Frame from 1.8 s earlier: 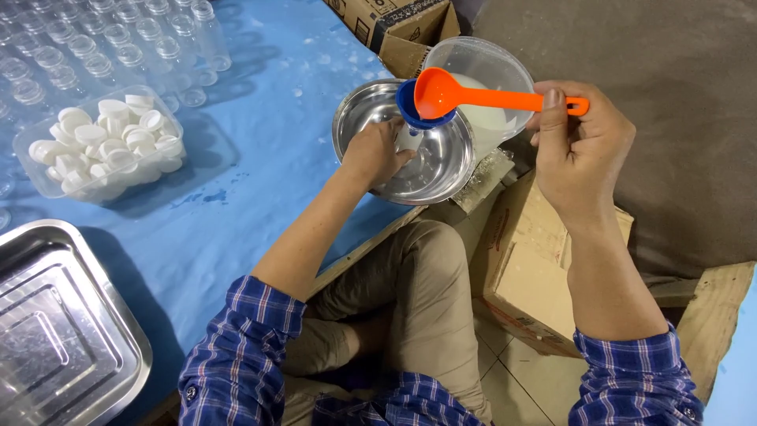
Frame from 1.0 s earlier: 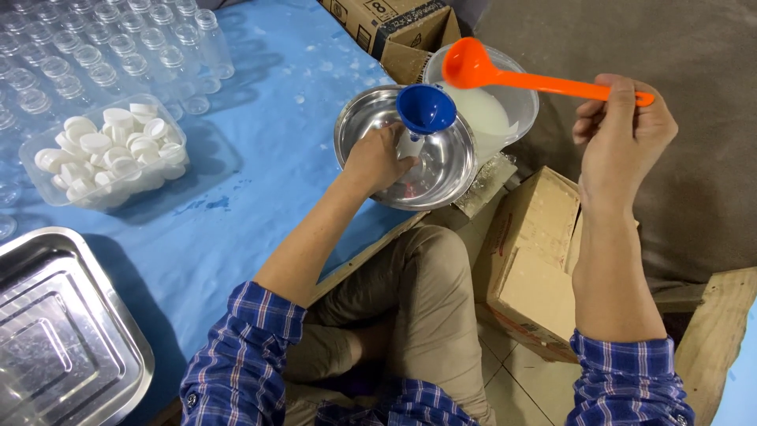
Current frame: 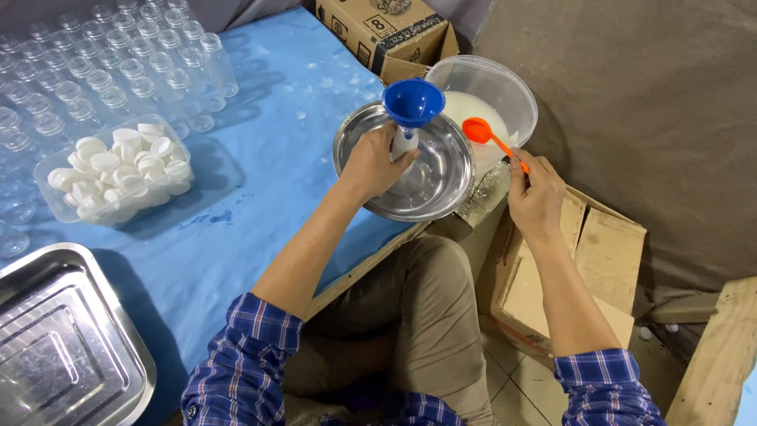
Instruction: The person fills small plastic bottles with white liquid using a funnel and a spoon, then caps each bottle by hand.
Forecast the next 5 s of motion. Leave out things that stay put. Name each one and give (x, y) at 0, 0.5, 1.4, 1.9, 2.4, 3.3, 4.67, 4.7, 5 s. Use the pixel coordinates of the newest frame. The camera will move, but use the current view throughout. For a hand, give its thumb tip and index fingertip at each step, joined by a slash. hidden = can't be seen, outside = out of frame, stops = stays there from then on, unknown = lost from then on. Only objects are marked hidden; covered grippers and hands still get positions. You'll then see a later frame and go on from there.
orange plastic spoon: (497, 142) (501, 142) (458, 158) (417, 180) stops
blue plastic funnel: (414, 103) (414, 99) (412, 95) (419, 101) (422, 101) (423, 126) (422, 135) stops
small clear plastic bottle: (403, 143) (400, 141) (395, 136) (396, 141) (395, 142) (386, 120) (221, 213) (213, 214) (178, 231)
left hand: (417, 156)/(400, 133) (416, 148)/(397, 122) (416, 141)/(397, 118) (414, 148)/(397, 125) (413, 150)/(397, 128) (403, 132)/(382, 109) (243, 216)/(212, 208) (237, 220)/(206, 214) (201, 231)/(164, 228)
right hand: (515, 159)/(513, 154) (516, 162)/(514, 156) (501, 162)/(492, 161) (491, 146)/(495, 129) (432, 123)/(427, 117) (445, 147)/(449, 136) (319, 213)/(291, 222) (315, 217)/(290, 222) (265, 221)/(257, 214)

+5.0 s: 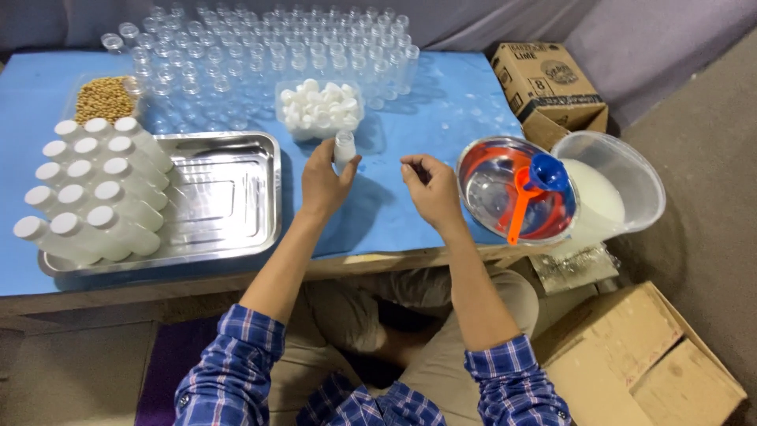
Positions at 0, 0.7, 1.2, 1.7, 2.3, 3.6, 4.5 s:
white bottle cap: hidden hidden (352, 121) (344, 134) (351, 132) (344, 137) (337, 144)
left hand: (358, 158)/(337, 145) (358, 164)/(338, 149) (356, 160)/(338, 142) (359, 162)/(343, 143) (361, 163)/(344, 145) (364, 161)/(349, 141) (358, 163)/(356, 152)
right hand: (404, 168)/(400, 162) (328, 113)/(327, 109) (352, 122)/(353, 116) (354, 138)/(340, 128) (366, 145)/(346, 120) (347, 145)/(342, 129) (335, 153)/(339, 145)

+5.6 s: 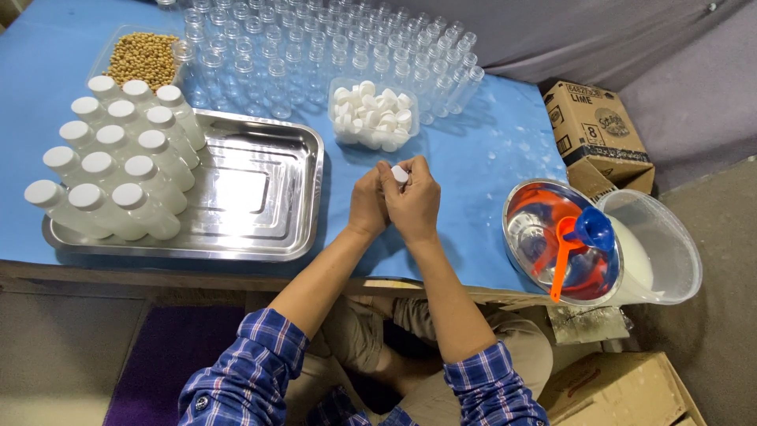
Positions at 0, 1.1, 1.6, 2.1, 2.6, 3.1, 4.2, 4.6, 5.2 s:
small clear plastic bottle: (394, 187) (258, 137) (226, 131) (209, 127) (215, 130) stops
white bottle cap: (400, 174) (254, 120) (215, 112) (197, 106) (206, 102) stops
left hand: (398, 188)/(390, 185) (265, 160)/(241, 139) (244, 162)/(203, 143) (240, 167)/(192, 148) (256, 181)/(226, 185) (440, 217)/(446, 209) (437, 125)/(439, 115) (443, 147)/(447, 134) (448, 144)/(438, 105)
right hand: (381, 165)/(397, 175) (279, 123)/(273, 142) (239, 114)/(235, 136) (224, 110)/(223, 133) (293, 120)/(280, 133) (437, 212)/(429, 183) (471, 251)/(469, 247) (463, 172)/(463, 177) (444, 96)/(446, 92)

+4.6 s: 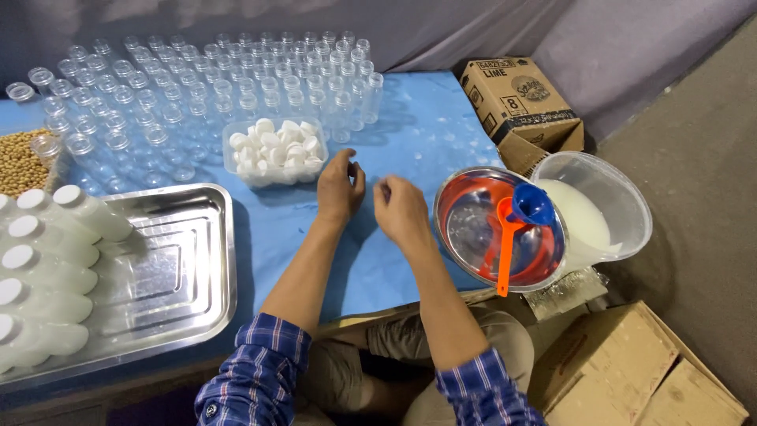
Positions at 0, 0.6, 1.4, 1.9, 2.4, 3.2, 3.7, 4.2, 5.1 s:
orange plastic spoon: (506, 245) (506, 245) (506, 245) (506, 245) (506, 245) (506, 245) (506, 245) (519, 243) (634, 201)
blue plastic funnel: (532, 205) (532, 205) (532, 205) (532, 205) (528, 203) (563, 181) (523, 193) (525, 197) (532, 194)
small clear plastic bottle: (342, 117) (344, 115) (400, 189) (461, 197) (506, 216) (508, 217) (503, 222) (506, 225) (519, 223)
left hand: (354, 166)/(354, 152) (357, 162)/(333, 127) (405, 194)/(395, 170) (474, 206)/(465, 174) (505, 239)/(496, 217) (503, 238)/(503, 214) (505, 237)/(504, 214) (508, 238)/(503, 214) (525, 236)/(515, 211)
right hand: (376, 188)/(380, 192) (340, 115)/(343, 109) (402, 195)/(413, 169) (537, 245)/(549, 235) (538, 227)/(538, 218) (575, 202)/(579, 200) (562, 241)/(575, 221) (522, 278)/(521, 261) (687, 209)/(674, 211)

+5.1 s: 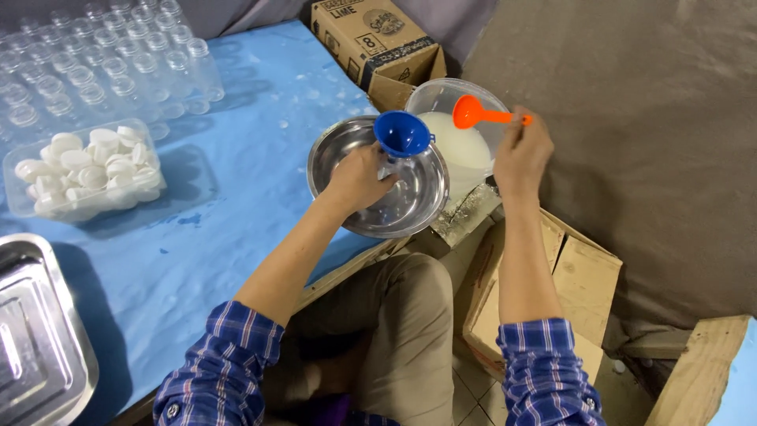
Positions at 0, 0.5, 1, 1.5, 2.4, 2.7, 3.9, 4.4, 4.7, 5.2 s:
orange plastic spoon: (488, 116) (462, 136) (448, 152) (443, 148) (448, 165) (443, 145) (445, 152) (456, 151) (442, 148) (434, 136)
right hand: (521, 113)/(513, 118) (462, 127)/(465, 142) (450, 138)/(453, 148) (448, 134)/(445, 145) (448, 142)/(454, 153) (450, 133)/(445, 148) (445, 143)/(449, 159) (456, 133)/(461, 146) (441, 141)/(440, 151) (433, 127)/(440, 136)

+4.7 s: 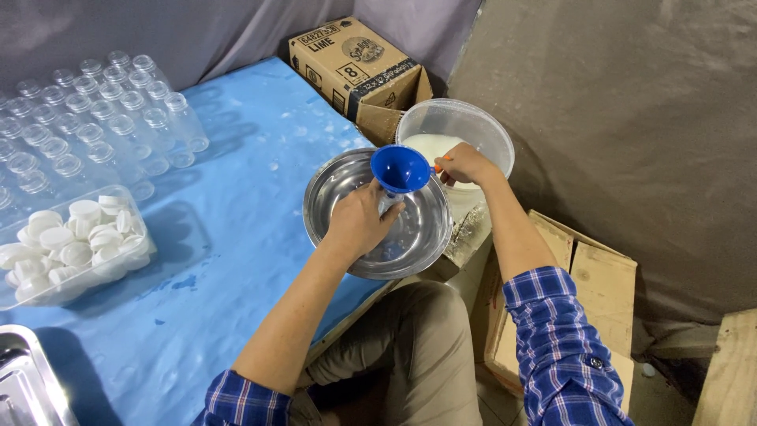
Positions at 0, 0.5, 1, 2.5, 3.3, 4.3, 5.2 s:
orange plastic spoon: (439, 168) (428, 156) (454, 177) (443, 177) (440, 169) (444, 160) (444, 154)
right hand: (438, 163)/(437, 172) (427, 148)/(435, 156) (451, 168)/(463, 182) (448, 163)/(455, 168) (441, 161)/(446, 171) (449, 139)/(449, 154) (458, 136)/(456, 153)

